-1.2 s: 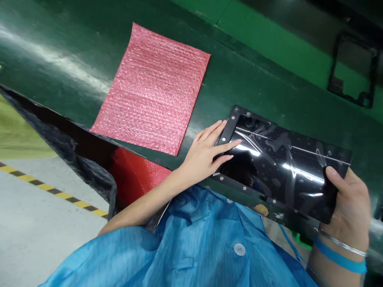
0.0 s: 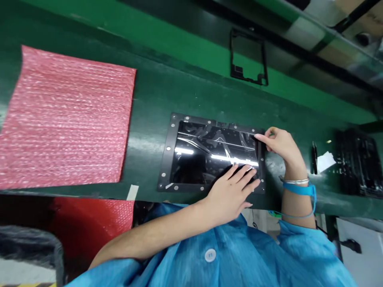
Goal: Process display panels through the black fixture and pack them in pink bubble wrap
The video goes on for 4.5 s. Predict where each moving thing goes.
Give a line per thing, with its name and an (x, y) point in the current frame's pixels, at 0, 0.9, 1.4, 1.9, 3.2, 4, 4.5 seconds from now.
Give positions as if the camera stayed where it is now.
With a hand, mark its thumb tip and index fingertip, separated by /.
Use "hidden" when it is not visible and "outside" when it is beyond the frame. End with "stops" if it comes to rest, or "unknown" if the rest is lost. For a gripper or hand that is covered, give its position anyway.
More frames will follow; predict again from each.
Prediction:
black display panel: (215, 155) (233, 153) (232, 152) (209, 124) (233, 96) (129, 17) outside
left hand: (250, 203)/(256, 181) (231, 134)/(228, 124) (183, 113)/(179, 122) (143, 102)/(150, 120) (228, 123)/(211, 128) unknown
right hand: (253, 135)/(266, 141) (263, 126)/(264, 134) (271, 124)/(267, 142) (257, 145)/(251, 148) (249, 142)/(243, 142) (277, 129)/(274, 128) (276, 128)/(273, 128)

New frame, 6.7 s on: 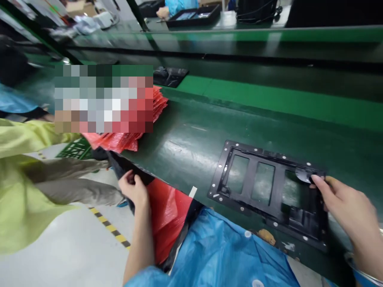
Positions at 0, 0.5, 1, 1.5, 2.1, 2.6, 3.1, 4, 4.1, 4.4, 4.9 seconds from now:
black display panel: (102, 108) (102, 108) (102, 108) (102, 108) (102, 108) (98, 98) (93, 87) (307, 150) (321, 154) (294, 185) (273, 187)
stack of pink bubble-wrapped panels: (126, 118) (120, 117) (130, 122) (143, 128) (155, 141) stops
left hand: (135, 175)/(134, 170) (147, 131)/(148, 129) unknown

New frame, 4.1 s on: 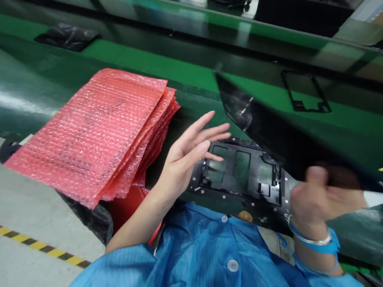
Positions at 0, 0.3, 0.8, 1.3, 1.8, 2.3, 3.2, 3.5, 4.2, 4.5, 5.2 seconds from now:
black display panel: (290, 140) (273, 170) (250, 173) (249, 174) (248, 173) (238, 169) (238, 166) (244, 168) (225, 136) (245, 128) (278, 88)
left hand: (212, 143)/(214, 117) (200, 158)/(199, 140) (211, 173)/(207, 146) (210, 173)/(214, 155) (211, 173)/(216, 158) (239, 191)/(249, 174) (252, 150)/(250, 139) (239, 138)/(238, 129) (191, 112)/(192, 118) (221, 111)/(217, 114) (259, 89)/(258, 83)
right hand: (295, 168)/(281, 146) (305, 167)/(306, 162) (279, 171)/(286, 168) (276, 168)/(286, 168) (273, 165)/(282, 165) (282, 148)/(292, 162) (282, 144)/(286, 150) (296, 142)/(297, 162) (296, 146)/(283, 158) (310, 141)/(296, 151) (326, 146)/(330, 134)

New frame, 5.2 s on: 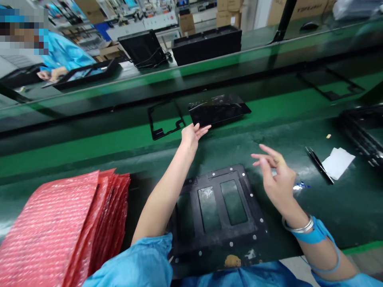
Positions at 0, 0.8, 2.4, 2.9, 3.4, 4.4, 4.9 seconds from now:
black display panel: (219, 111) (118, 163) stops
black display panel: hidden hidden hidden (48, 263) (48, 263) outside (163, 231)
black plastic bezel frame: (167, 119) (155, 122) (195, 210) (186, 268) (189, 256) (207, 249) (207, 249)
pink bubble wrap sheet: (48, 230) (48, 230) (48, 230) outside outside stops
left hand: (198, 126)/(197, 119) (173, 125)/(163, 122) (182, 224)/(175, 188) outside outside outside (149, 238)/(140, 222)
right hand: (263, 159)/(261, 146) (250, 167)/(236, 164) (245, 191)/(238, 189) (249, 200)/(248, 200) (245, 196)/(252, 201) unknown

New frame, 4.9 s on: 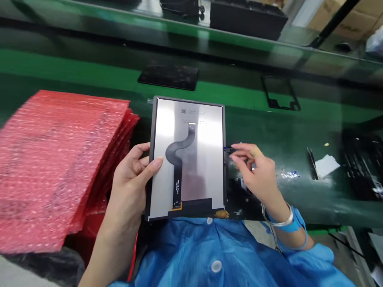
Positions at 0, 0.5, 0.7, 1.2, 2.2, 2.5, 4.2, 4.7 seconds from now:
black display panel: (187, 158) (199, 159) (199, 153) (199, 150) (218, 175) (216, 175) (209, 169) (209, 170)
left hand: (172, 160)/(159, 149) (189, 153)/(179, 146) (187, 148)/(178, 142) (185, 146)/(181, 134) (179, 183)/(176, 154) (182, 184)/(177, 155) (226, 204)/(230, 179) (245, 205)/(248, 189)
right hand: (234, 157)/(231, 151) (234, 154)/(237, 156) (259, 158)/(264, 159) (277, 168)/(284, 156) (245, 165)/(251, 160) (241, 164)/(247, 161) (244, 145)/(257, 152) (241, 148)/(255, 151)

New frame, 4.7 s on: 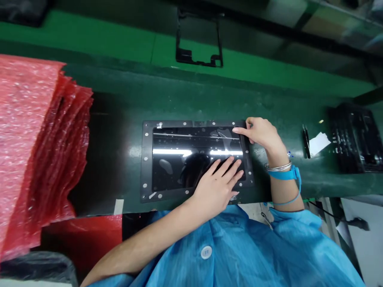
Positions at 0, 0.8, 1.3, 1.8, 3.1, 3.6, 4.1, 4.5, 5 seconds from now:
black display panel: (197, 158) (200, 156) (188, 147) (175, 130) (192, 58) stops
black plastic bezel frame: (199, 38) (199, 38) (199, 38) (199, 38) (199, 38) outside hidden (255, 87) (208, 162)
pink bubble wrap sheet: (21, 143) (21, 143) (21, 143) (21, 143) (21, 143) (21, 143) (21, 143) (21, 143) outside
left hand: (238, 191)/(241, 174) (190, 130)/(190, 119) (124, 114)/(129, 120) (111, 101)/(121, 115) (183, 31)/(178, 24) (136, 39)/(132, 25) (271, 92)/(260, 78) unknown
right hand: (233, 130)/(249, 133) (248, 118)/(251, 137) (249, 119)/(247, 136) (243, 121)/(240, 143) (271, 128)/(264, 113) (262, 126)/(247, 124) (256, 129)/(268, 103) (260, 141)/(251, 148) (246, 154)/(241, 158)

